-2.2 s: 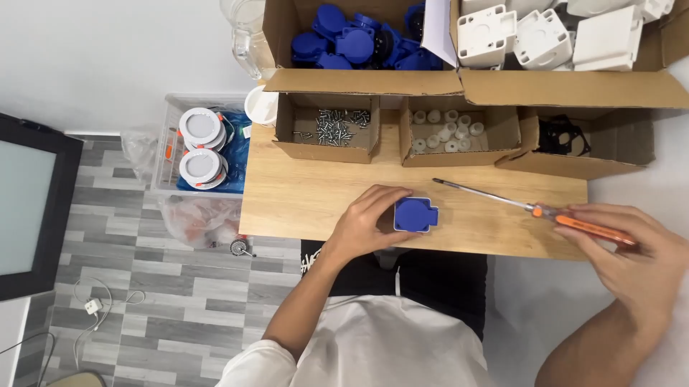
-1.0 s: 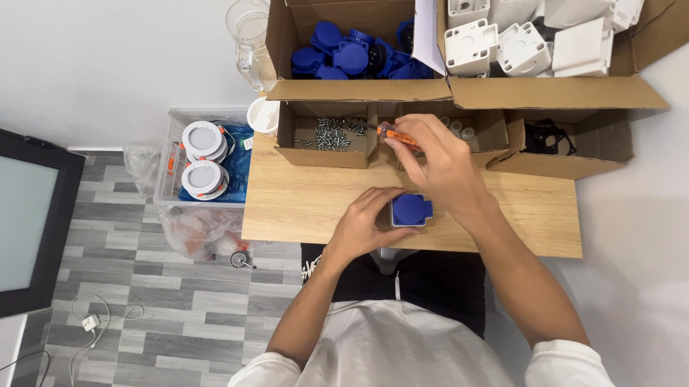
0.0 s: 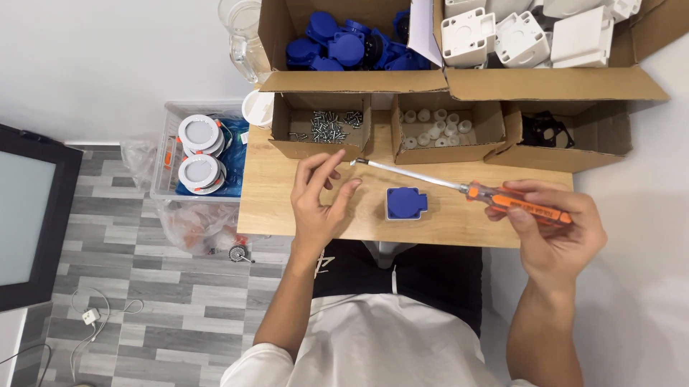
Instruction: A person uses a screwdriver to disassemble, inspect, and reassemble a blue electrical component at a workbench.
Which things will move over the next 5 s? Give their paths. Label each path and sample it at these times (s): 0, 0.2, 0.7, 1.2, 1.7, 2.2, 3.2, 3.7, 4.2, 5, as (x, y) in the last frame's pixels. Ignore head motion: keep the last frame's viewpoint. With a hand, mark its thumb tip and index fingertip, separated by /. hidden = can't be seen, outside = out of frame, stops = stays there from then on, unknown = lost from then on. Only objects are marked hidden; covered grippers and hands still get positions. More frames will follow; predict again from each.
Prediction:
orange-handled screwdriver: (472, 191) (468, 200) (473, 209) (457, 215) (464, 221) (525, 185) (453, 151) (452, 152) (459, 151) (457, 165)
small metal screw: (353, 162) (349, 174) (356, 183) (348, 187) (355, 194) (416, 204) (425, 191) stops
left hand: (356, 179)/(342, 153) (364, 179)/(355, 156) (353, 186)/(358, 179) (343, 187)/(351, 182) (353, 196)/(359, 191) (419, 221)/(408, 179) (434, 223)/(423, 187) stops
right hand: (513, 207)/(532, 200) (511, 215)/(529, 207) (519, 222)/(533, 215) (496, 230)/(510, 222) (495, 235)/(519, 232) (605, 168)/(680, 117) (438, 148)/(457, 97) (403, 149)/(445, 111) (437, 157)/(459, 100) (466, 172)/(446, 122)

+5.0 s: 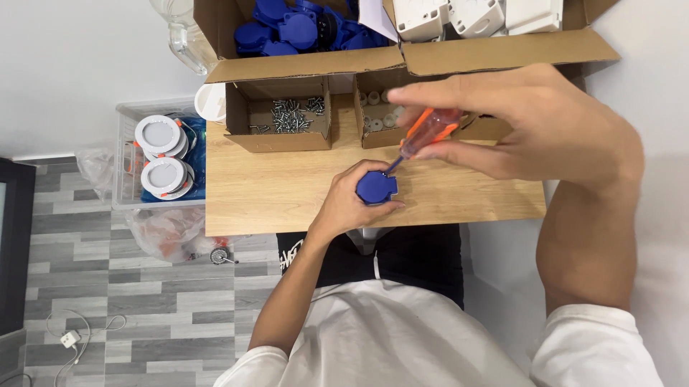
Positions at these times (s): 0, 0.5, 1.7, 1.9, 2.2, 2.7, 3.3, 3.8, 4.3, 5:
orange-handled screwdriver: (411, 146) (410, 131) (401, 141) (406, 147) (397, 131) (397, 135) (395, 135) (393, 140) stops
right hand: (421, 153)/(395, 102) (364, 157)/(412, 97) (397, 143)/(364, 90) (413, 150)/(383, 96) (361, 135)/(371, 75) (408, 139)/(369, 65) (354, 140)/(374, 86) (395, 152)/(383, 93) (367, 148)/(378, 87) (379, 151)/(380, 92)

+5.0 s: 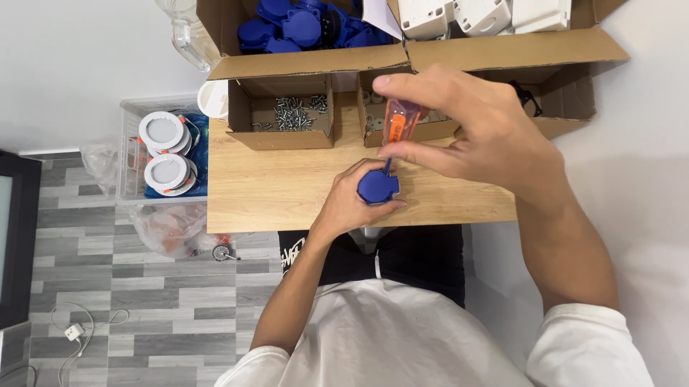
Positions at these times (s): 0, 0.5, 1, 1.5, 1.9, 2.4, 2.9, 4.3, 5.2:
orange-handled screwdriver: (393, 138) (401, 128) (393, 149) (390, 157) (425, 128) (341, 93) (328, 97) (402, 117) (403, 135)
left hand: (405, 205)/(392, 168) (404, 201)/(387, 165) (403, 205)/(388, 168) (402, 206)/(388, 171) (400, 206)/(390, 172) (400, 206)/(390, 172) (399, 208)/(390, 171) (310, 112)/(297, 99) (305, 116)/(305, 110)
right hand: (381, 149)/(382, 88) (370, 117)/(404, 78) (416, 138)/(394, 99) (398, 163)/(400, 107) (455, 136)/(489, 62) (362, 110)/(365, 82) (335, 106)/(346, 90) (439, 125)/(491, 115) (438, 158)/(483, 148)

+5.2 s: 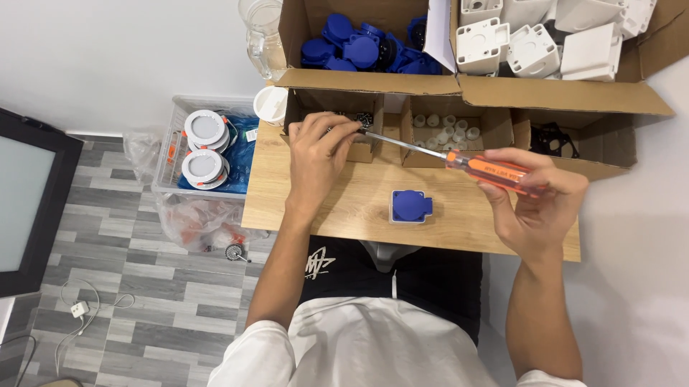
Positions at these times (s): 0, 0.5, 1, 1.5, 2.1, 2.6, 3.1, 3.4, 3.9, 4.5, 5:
orange-handled screwdriver: (453, 159) (517, 202) (498, 211) (463, 207) (467, 202) (461, 206) stops
small metal screw: (361, 131) (402, 197) (435, 223) (432, 216) stops
left hand: (356, 131)/(359, 125) (404, 205)/(405, 201) (432, 236)/(438, 200) (429, 230)/(437, 199) stops
right hand: (484, 185)/(532, 180) (564, 219)/(655, 176) (521, 215)/(574, 169) (491, 206)/(499, 165) (436, 211)/(481, 163) (479, 215)/(487, 165) (428, 220)/(469, 177) (484, 213)/(467, 182) (436, 216)/(478, 172) (466, 220)/(480, 172) (419, 205)/(474, 169)

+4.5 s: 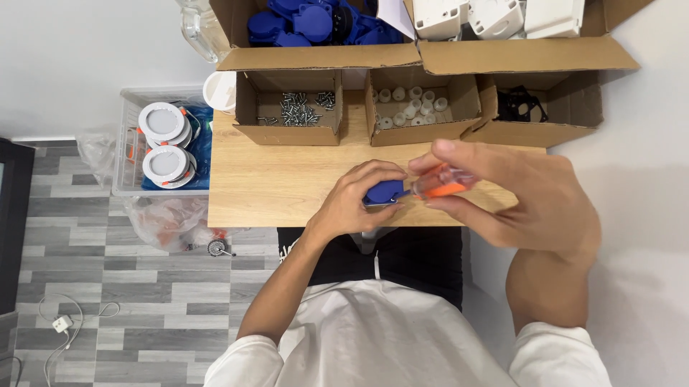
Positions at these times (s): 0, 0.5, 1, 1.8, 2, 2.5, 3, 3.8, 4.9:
orange-handled screwdriver: (420, 188) (422, 185) (413, 182) (413, 183) (413, 191) (413, 187) (415, 201) (412, 175) (420, 186)
right hand: (433, 200)/(441, 148) (384, 188)/(436, 144) (431, 196)/(431, 140) (428, 194)/(406, 144) (436, 204)/(420, 163) (377, 206)/(410, 144) (448, 215)/(399, 186) (397, 186)/(403, 135) (427, 189)/(462, 145)

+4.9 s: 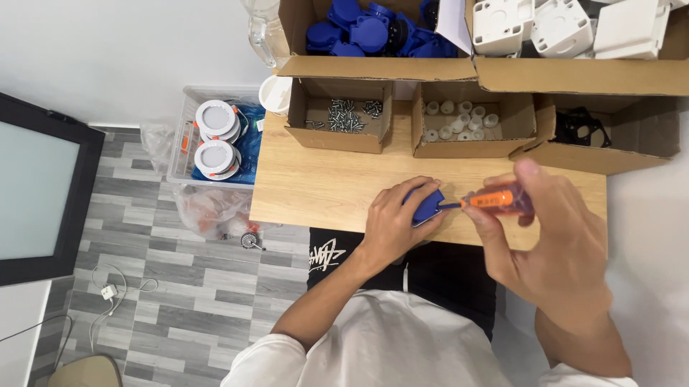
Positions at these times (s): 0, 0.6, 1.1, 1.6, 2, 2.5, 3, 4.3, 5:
orange-handled screwdriver: (466, 202) (437, 130) (386, 113) (405, 116) (478, 156) (488, 220) (491, 233) (423, 263) (363, 250)
small metal screw: hidden hidden hidden hidden (371, 119) (374, 190) (378, 205) hidden hidden
left hand: (448, 210)/(437, 183) (465, 287)/(455, 276) unknown
right hand: (473, 205)/(517, 165) (464, 148)/(496, 124) (394, 123)/(400, 109) (421, 130)/(430, 109) (508, 175)/(554, 168) (525, 237)/(561, 228) (527, 248)/(560, 238) (429, 269)/(450, 222) (411, 224)/(417, 168)

